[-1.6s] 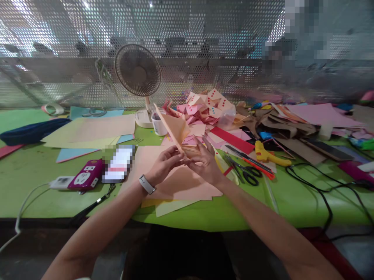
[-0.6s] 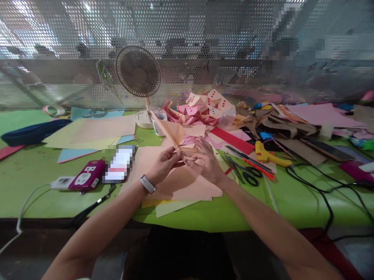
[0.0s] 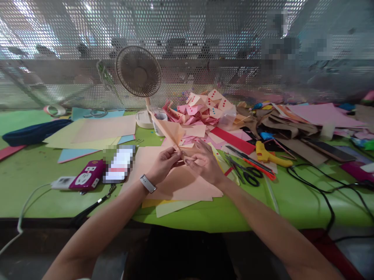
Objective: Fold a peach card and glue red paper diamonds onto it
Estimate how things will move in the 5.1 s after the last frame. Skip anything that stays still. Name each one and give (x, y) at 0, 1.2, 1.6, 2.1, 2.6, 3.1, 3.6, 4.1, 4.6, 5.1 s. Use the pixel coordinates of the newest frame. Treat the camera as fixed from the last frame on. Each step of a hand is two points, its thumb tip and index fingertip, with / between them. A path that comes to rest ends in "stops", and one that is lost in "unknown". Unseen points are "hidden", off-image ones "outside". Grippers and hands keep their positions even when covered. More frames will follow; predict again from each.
folded peach card: (174, 135) (173, 134) (169, 137) (168, 136) (169, 137) (167, 137) (170, 138) (169, 135) (188, 173) (186, 200)
left hand: (184, 153)/(182, 156) (183, 153)/(182, 155) (179, 149)/(179, 148) (181, 149)/(178, 152) (181, 150)/(180, 150) (181, 150)/(180, 149) (187, 154)/(185, 157) (179, 148)/(178, 150) (177, 170)/(182, 166) (179, 192)/(179, 194)
right hand: (185, 160)/(188, 164) (186, 161)/(189, 162) (187, 157)/(188, 159) (184, 157)/(184, 161) (189, 152)/(190, 159) (189, 153)/(187, 162) (187, 156)/(186, 161) (185, 157)/(184, 162) (217, 134)/(206, 142) (186, 195)/(192, 195)

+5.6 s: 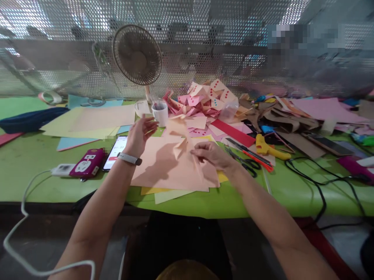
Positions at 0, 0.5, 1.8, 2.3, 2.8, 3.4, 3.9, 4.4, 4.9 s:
folded peach card: (182, 145) (184, 141) (178, 141) (172, 134) stops
left hand: (152, 117)/(160, 123) (184, 142)/(185, 144) (179, 138)/(178, 143) (180, 139)/(182, 140) (181, 140)/(183, 141) (182, 141)/(184, 141) stops
right hand: (191, 156)/(197, 161) (184, 152)/(190, 157) (183, 160)/(178, 158) (186, 147)/(188, 153) (188, 146)/(190, 152) (189, 146)/(191, 152) (189, 145)/(188, 148) stops

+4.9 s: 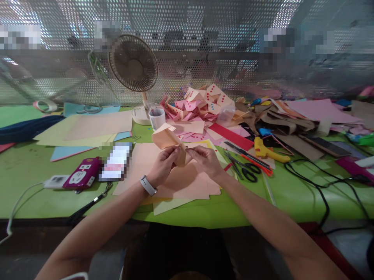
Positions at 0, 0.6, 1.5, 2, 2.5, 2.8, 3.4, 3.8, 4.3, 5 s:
folded peach card: (169, 141) (167, 143) (166, 144) (163, 143) (162, 142) (162, 143) stops
right hand: (187, 151)/(186, 155) (186, 153)/(185, 157) (185, 154)/(187, 160) (188, 148)/(189, 155) (181, 154)/(184, 161) (182, 155)/(184, 160) (182, 156)/(182, 162) (177, 161)/(179, 166) (179, 159)/(182, 163) (177, 161)/(180, 166)

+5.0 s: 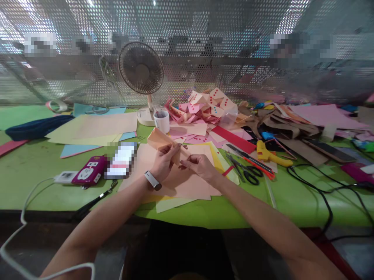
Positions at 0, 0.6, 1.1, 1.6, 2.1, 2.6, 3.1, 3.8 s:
folded peach card: (164, 143) (169, 144) (178, 165) (180, 167) (183, 155) (189, 152) (189, 151) (187, 157)
left hand: (179, 146)/(181, 147) (168, 137)/(183, 143) (170, 168)/(186, 176) (172, 142)/(180, 157) (175, 153)/(175, 147) (172, 155)/(169, 152) (172, 154)/(169, 154) (174, 147)/(172, 143)
right hand: (180, 161)/(183, 166) (188, 156)/(186, 157) (203, 153)/(198, 139) (193, 160)/(194, 162) (196, 151)/(199, 151) (199, 146)/(200, 144) (237, 156)/(247, 164) (241, 163)/(247, 171)

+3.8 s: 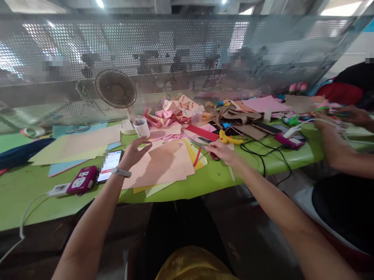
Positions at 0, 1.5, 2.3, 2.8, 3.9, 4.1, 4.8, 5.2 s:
folded peach card: (164, 150) (164, 150) (164, 150) (164, 150) (165, 151) (164, 152) (163, 152) (158, 156)
yellow hot glue gun: (227, 138) (227, 138) (227, 138) (227, 138) (226, 139) (227, 138) (179, 128) (166, 150)
left hand: (152, 145)/(151, 143) (195, 137)/(195, 142) (196, 139)/(195, 139) (203, 146)/(199, 154) (155, 159)/(152, 155) (154, 162)/(151, 153) (148, 157)/(151, 150) (146, 151)/(149, 153)
right hand: (202, 147)/(208, 152) (201, 142)/(199, 139) (233, 139)/(229, 140) (233, 138)/(229, 140) (234, 144)/(230, 135) (233, 142)/(231, 135) (176, 138)/(178, 136) (163, 159)/(164, 158)

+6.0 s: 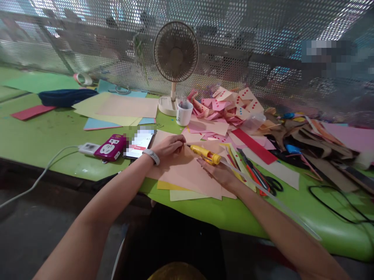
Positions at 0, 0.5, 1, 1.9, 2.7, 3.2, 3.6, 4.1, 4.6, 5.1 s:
yellow hot glue gun: (205, 154) (212, 153) (221, 156) (212, 162) (210, 163) (210, 162) (210, 163) (262, 142) (324, 177) (298, 168)
left hand: (183, 144)/(185, 147) (184, 151)/(186, 149) (188, 149)/(186, 147) (184, 152)/(184, 149) (184, 153)/(184, 150) (184, 152)/(184, 149) (184, 152)/(184, 150) (181, 147)/(181, 149) (187, 147)/(185, 151) (187, 146)/(185, 150)
right hand: (198, 161)/(201, 165) (203, 160)/(205, 160) (205, 163)/(210, 165) (205, 166)/(206, 165) (206, 169)/(204, 165) (207, 167)/(205, 165) (206, 168)/(203, 165) (246, 146)/(250, 145) (309, 181)/(321, 174) (288, 175)/(296, 163)

